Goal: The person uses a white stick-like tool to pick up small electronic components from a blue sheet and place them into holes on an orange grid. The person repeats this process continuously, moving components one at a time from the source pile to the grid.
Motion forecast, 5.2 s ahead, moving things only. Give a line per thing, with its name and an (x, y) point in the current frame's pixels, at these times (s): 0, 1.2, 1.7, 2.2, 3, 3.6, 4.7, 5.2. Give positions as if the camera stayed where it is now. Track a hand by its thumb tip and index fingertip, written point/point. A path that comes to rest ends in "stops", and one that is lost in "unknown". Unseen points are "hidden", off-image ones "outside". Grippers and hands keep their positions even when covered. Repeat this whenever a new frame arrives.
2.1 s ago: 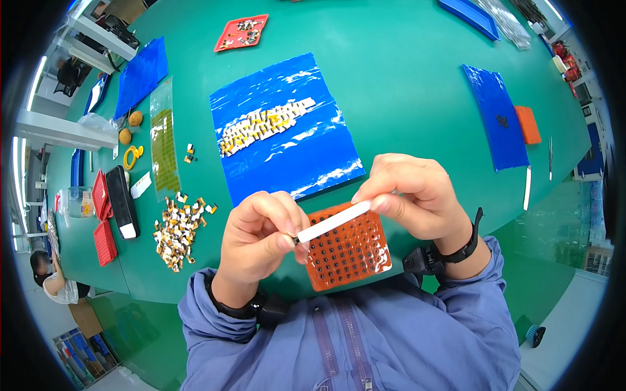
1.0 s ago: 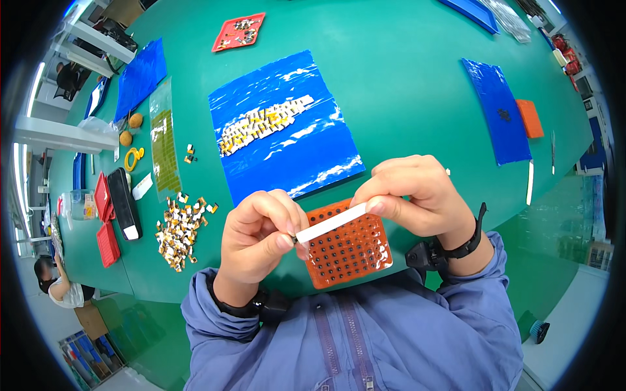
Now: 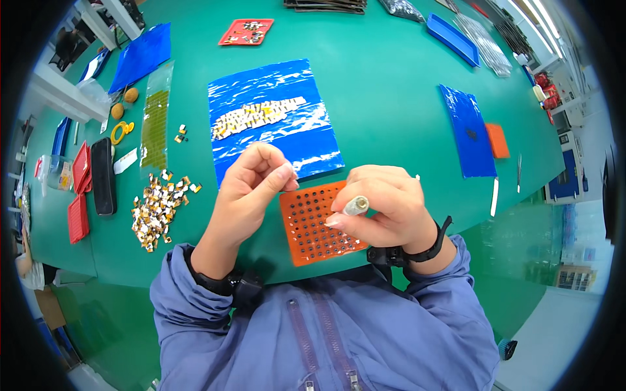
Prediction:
white stick tool: (349, 211) (383, 167) (389, 146) (391, 142) (340, 181) (338, 190) stops
small electronic component: (293, 171) (179, 191) hidden hidden hidden hidden hidden hidden
small electronic component: hidden hidden hidden (277, 108) (275, 205) (285, 214) (288, 220) (283, 209)
left hand: (285, 169)/(282, 168) (190, 192)/(187, 185) (274, 120)/(268, 112) (275, 116)/(267, 114) (262, 202)/(260, 196) (279, 213)/(272, 205) (281, 217)/(274, 211) (279, 205)/(270, 200)
right hand: (327, 220)/(346, 209) (380, 157)/(383, 154) (393, 129)/(387, 129) (391, 129)/(388, 131) (355, 188)/(352, 173) (353, 184)/(349, 177) (350, 192)/(350, 182) (354, 191)/(353, 181)

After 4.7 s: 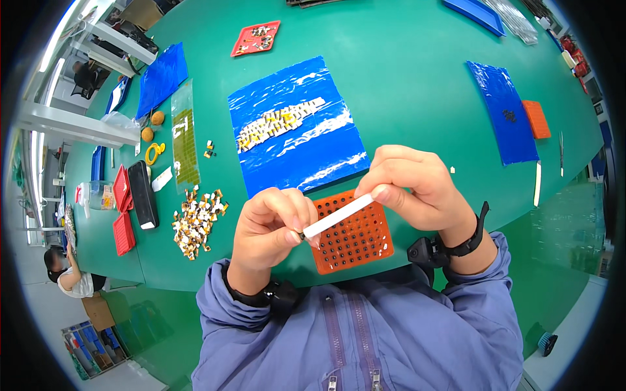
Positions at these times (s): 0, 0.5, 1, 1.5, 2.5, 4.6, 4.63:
white stick tool: (352, 207) (355, 203) (385, 220) (400, 178) (399, 137) (402, 145) (402, 145)
small electronic component: (301, 236) (297, 224) (305, 190) hidden hidden hidden hidden
left hand: (294, 233)/(288, 227) (293, 221)/(285, 217) (299, 190)/(293, 187) (273, 177)/(270, 171) (295, 124)/(288, 118) (290, 184)/(277, 160) (290, 183)/(277, 159)
right hand: (367, 201)/(366, 191) (371, 200)/(369, 189) (359, 233)/(380, 221) (385, 181)/(398, 172) (401, 109)/(401, 121) unknown

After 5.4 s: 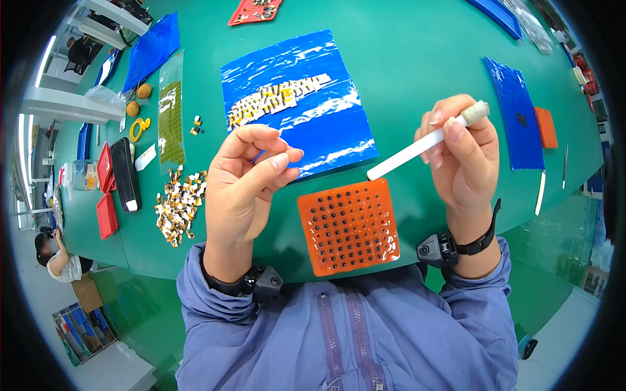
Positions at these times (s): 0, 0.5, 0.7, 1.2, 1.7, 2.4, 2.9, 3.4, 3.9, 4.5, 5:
white stick tool: (427, 142) (428, 144) (429, 144) (417, 142) (411, 146) (368, 179) (364, 183) (365, 187) (364, 196) stops
small electronic component: hidden hidden hidden (277, 179) (281, 185) (291, 203) (293, 216) (300, 217) (301, 226) (304, 226) (306, 222)
left hand: (281, 158)/(274, 132) (279, 150)/(272, 130) (277, 135)/(277, 124) (273, 163)/(268, 158) (282, 179)/(274, 171) (277, 200)/(277, 191) (285, 215)/(280, 204) (297, 221)/(285, 207) (300, 232)/(288, 215) (301, 233)/(287, 217) (302, 226)/(289, 213)
right hand: (450, 124)/(437, 122) (448, 125)/(442, 128) (448, 126)/(440, 127) (431, 126)/(426, 127) (423, 132)/(421, 133) (392, 185)/(387, 165) (389, 186)/(380, 171) (385, 179)/(380, 169) (379, 188)/(382, 178) (382, 196)/(381, 180) (381, 192)/(380, 186)

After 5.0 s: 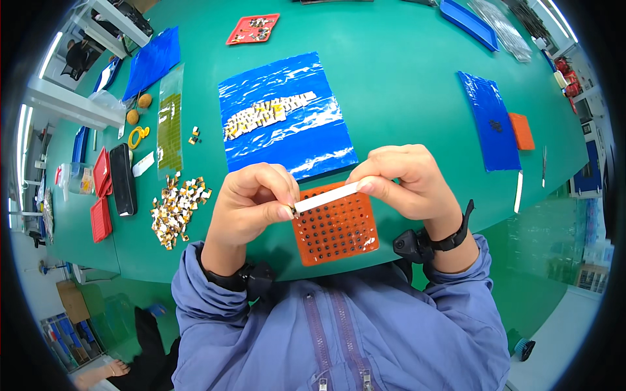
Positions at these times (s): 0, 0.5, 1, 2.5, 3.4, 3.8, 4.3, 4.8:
white stick tool: (344, 191) (373, 209) (358, 223) (385, 150) (348, 176) (347, 179) (346, 183) (345, 186)
small electronic component: (294, 210) (298, 170) (303, 169) hidden hidden hidden hidden hidden
small electronic component: hidden hidden hidden (278, 108) (291, 197) (294, 199) (298, 205) (297, 207)
left hand: (292, 216)/(280, 205) (291, 170)/(286, 167) (296, 174)/(295, 166) (277, 111)/(266, 109) (283, 197)/(279, 189) (286, 198)/(282, 190) (290, 203)/(285, 195) (291, 206)/(284, 198)
right hand: (358, 187)/(358, 182) (353, 223)/(369, 209) (340, 237)/(359, 220) (383, 146)/(386, 146) (367, 173)/(362, 163) (364, 178)/(360, 167) (361, 181)/(361, 171) (358, 184)/(356, 173)

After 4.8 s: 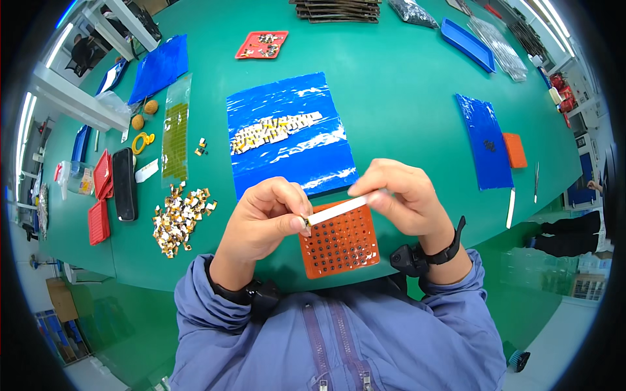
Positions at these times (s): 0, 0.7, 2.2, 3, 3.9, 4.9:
white stick tool: (350, 204) (348, 174) (375, 239) (382, 258) (408, 355) (399, 156)
small electronic component: (306, 223) (284, 179) hidden hidden hidden hidden
left hand: (301, 221)/(294, 214) (279, 181)/(276, 177) (297, 314)/(308, 299) (276, 269)/(277, 265) (268, 274)/(268, 267) (286, 134)/(277, 129)
right hand: (362, 203)/(361, 192) (364, 171)/(357, 176) (357, 248)/(380, 241) (373, 272)/(379, 270) (412, 378)/outside (403, 150)/(389, 144)

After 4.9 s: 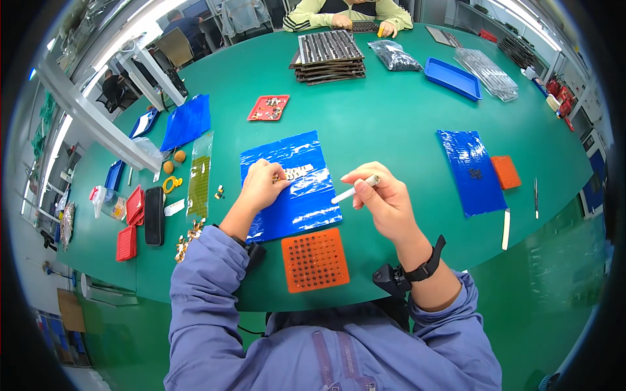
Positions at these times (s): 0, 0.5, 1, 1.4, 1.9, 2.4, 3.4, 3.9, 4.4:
white stick tool: (355, 191) (355, 199) (322, 228) (322, 231) (321, 231) (321, 234) (321, 238) (321, 241) (320, 243)
small electronic component: (277, 178) (276, 204) (274, 246) (278, 248) (279, 246) (282, 250) (284, 251) (282, 255) (281, 250)
left hand: (287, 183)/(280, 179) (274, 205)/(270, 202) (268, 243)/(269, 238) (274, 246)/(272, 243) (275, 244)/(270, 240) (279, 249)/(275, 243) (283, 252)/(277, 245) (281, 255)/(277, 248) (280, 249)/(277, 243)
right hand: (357, 185)/(347, 182) (363, 198)/(357, 191) (339, 229)/(335, 217) (338, 230)/(334, 221) (337, 230)/(333, 224) (333, 230)/(331, 224) (333, 236)/(332, 231) (331, 240)/(330, 233) (332, 243)/(331, 237)

